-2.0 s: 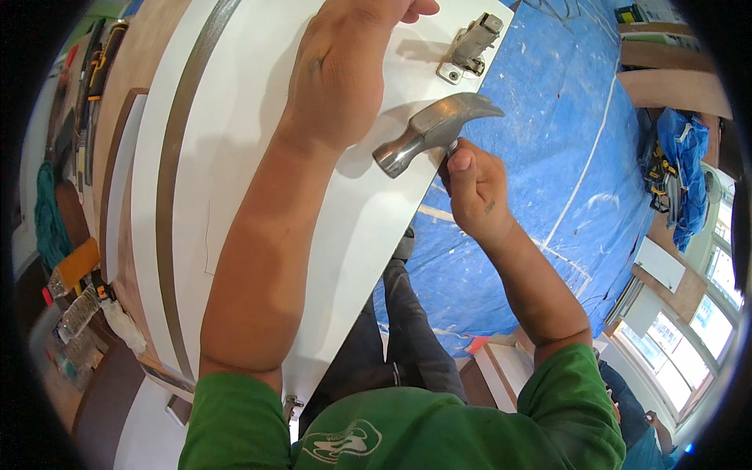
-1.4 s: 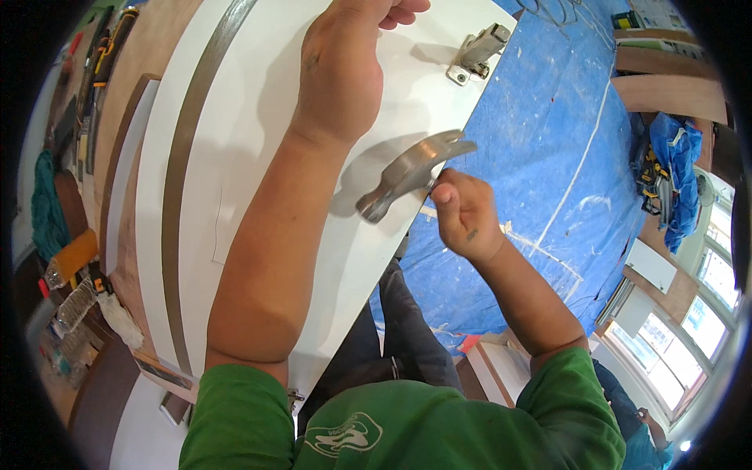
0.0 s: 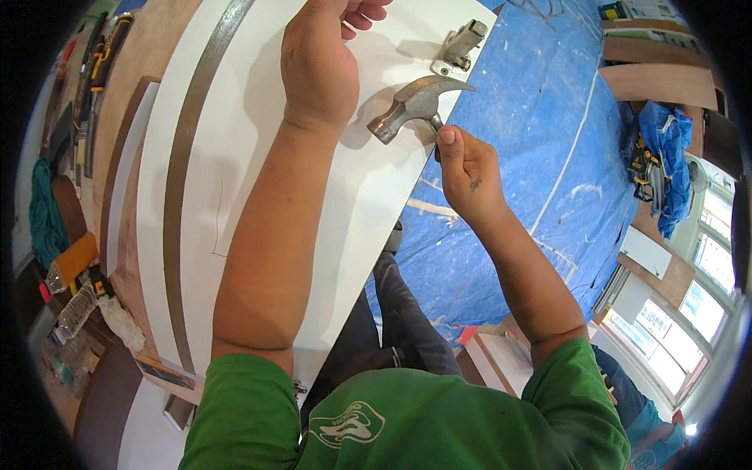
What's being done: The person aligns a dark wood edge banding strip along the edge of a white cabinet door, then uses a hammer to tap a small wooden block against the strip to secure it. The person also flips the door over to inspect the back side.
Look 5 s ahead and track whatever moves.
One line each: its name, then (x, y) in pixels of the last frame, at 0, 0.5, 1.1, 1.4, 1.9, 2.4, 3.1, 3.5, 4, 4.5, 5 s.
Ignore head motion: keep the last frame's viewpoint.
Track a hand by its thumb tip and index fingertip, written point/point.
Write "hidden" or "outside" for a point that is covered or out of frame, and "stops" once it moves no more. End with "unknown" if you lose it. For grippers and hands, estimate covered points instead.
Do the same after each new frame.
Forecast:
claw hammer with teal grip: (436, 123) (431, 138) (414, 233) (483, 287) (499, 317) (498, 318) hidden hidden hidden hidden hidden
white and wood cabinet door with hinges: (300, 194) (300, 194) (300, 194) (300, 194) (263, 206) (254, 191) (254, 204) stops
long dark edge banding strip: (175, 182) (175, 182) (175, 182) (175, 182) (175, 182) (175, 182) (175, 182) (175, 182) (193, 159) (151, 203) (108, 165)
left hand: outside/(384, 3) outside outside (394, 90)/(379, 37) (430, 91)/(384, 30) (374, 198)/(383, 145) (345, 358)/(335, 355) (211, 312)/(186, 303) (206, 319)/(187, 314) (179, 353)/(157, 347) (119, 310)/(101, 300)
right hand: (436, 132)/(436, 156) (431, 150)/(431, 169) (404, 226)/(406, 241) (474, 282)/(468, 289) (495, 312)/(483, 325) (489, 307)/(484, 316) (504, 262)/(506, 273) (502, 259)/(505, 270) (498, 265)/(503, 276) (493, 264)/(499, 276) (494, 281)/(500, 293)

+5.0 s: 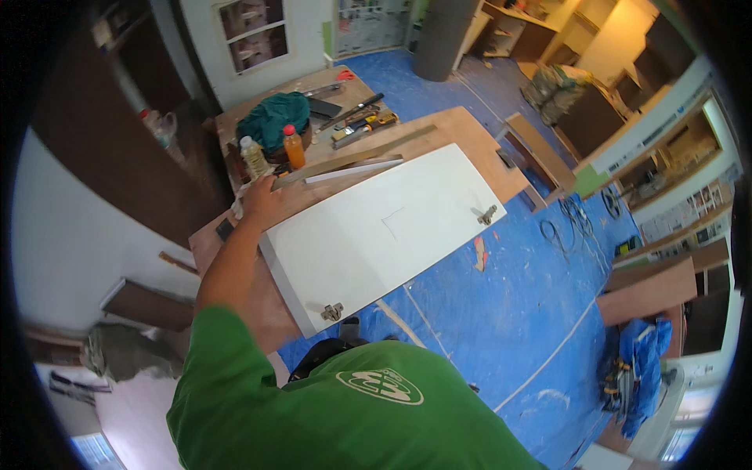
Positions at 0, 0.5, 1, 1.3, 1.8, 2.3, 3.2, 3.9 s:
claw hammer with teal grip: hidden (470, 395) (495, 363) (514, 330) (547, 248) (492, 147) (466, 136) (466, 136)
long dark edge banding strip: (356, 156) (346, 158) (342, 163) stops
left hand: (279, 192)/(274, 177) (271, 205)/(267, 188) (258, 231)/(257, 231) (208, 319)/(208, 321) (325, 388)/(326, 398) (346, 375)/(348, 380) (347, 355)/(358, 364) (284, 280)/(268, 295)
right hand: (460, 384)/(461, 397) (462, 394)/(465, 408) (484, 374)/(487, 377) (502, 342)/(506, 345) (545, 252)/(547, 255) (485, 160)/(486, 161) (459, 165)/(460, 168) (460, 172)/(469, 171)

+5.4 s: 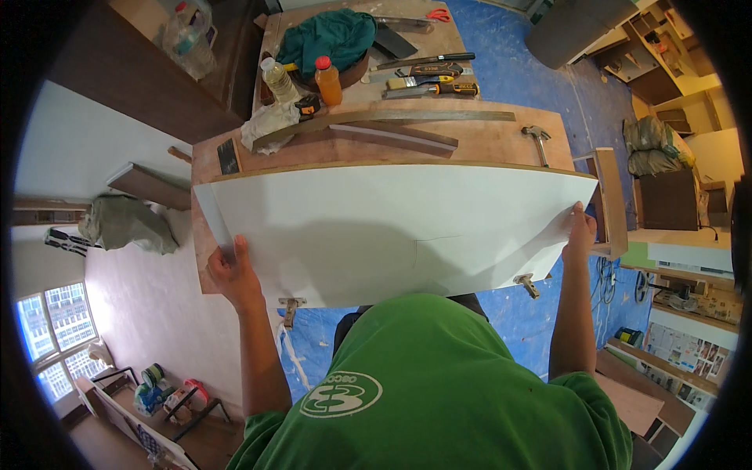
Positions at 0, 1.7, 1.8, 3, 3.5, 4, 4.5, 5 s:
white and wood cabinet door with hinges: (399, 231) (400, 253) (400, 253) (372, 222) (415, 206) (443, 205) (448, 214) (448, 216)
long dark edge banding strip: (382, 115) (382, 115) (382, 115) (382, 115) (382, 115) (410, 113) (421, 114) (421, 114)
left hand: (240, 237)/(226, 246) (182, 280)/(177, 257) (184, 282)/(177, 259) (233, 250)/(160, 219) (425, 221)/(431, 183) (421, 220)/(416, 201) (417, 227)/(417, 205) (418, 226)/(414, 204)
right hand: (579, 201)/(575, 211) (563, 222)/(555, 214) (564, 223)/(555, 216) (550, 193)/(553, 180) (547, 204)/(550, 174) (507, 116)/(508, 129) (452, 89)/(453, 86) (442, 91)/(441, 88)

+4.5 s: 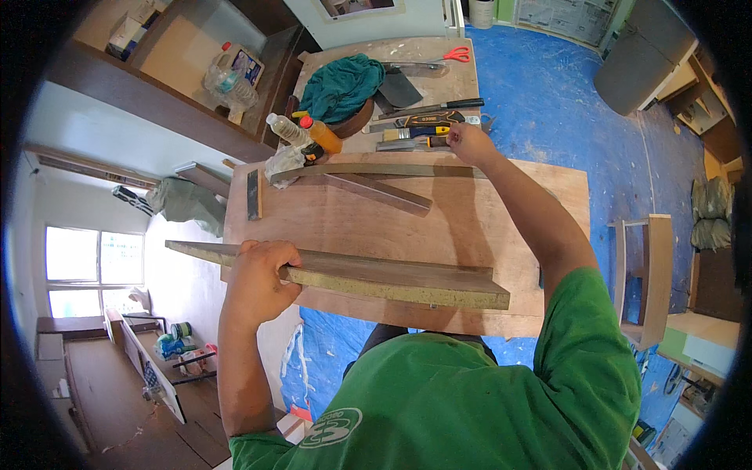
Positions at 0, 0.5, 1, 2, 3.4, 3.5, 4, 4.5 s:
white and wood cabinet door with hinges: (358, 277) (361, 277) (355, 277) (339, 277) (368, 276) (372, 276) (389, 288) (407, 295)
black and orange utility knife: (431, 119) (431, 119) (425, 120) (510, 144) (503, 332) (506, 331) (501, 328) (480, 313)
left hand: (294, 284)/(291, 268) (296, 284)/(290, 267) (293, 290)/(288, 271) (296, 284)/(292, 270) (299, 271)/(309, 246) (300, 271)/(310, 243) (350, 278)/(359, 246) (398, 283)/(392, 260)
right hand: (447, 142)/(451, 138) (440, 143)/(442, 139) (439, 126)/(434, 118) (498, 148)/(505, 141) (497, 333)/(496, 327) (502, 331)/(498, 326) (496, 329)/(496, 322) (475, 318)/(479, 303)

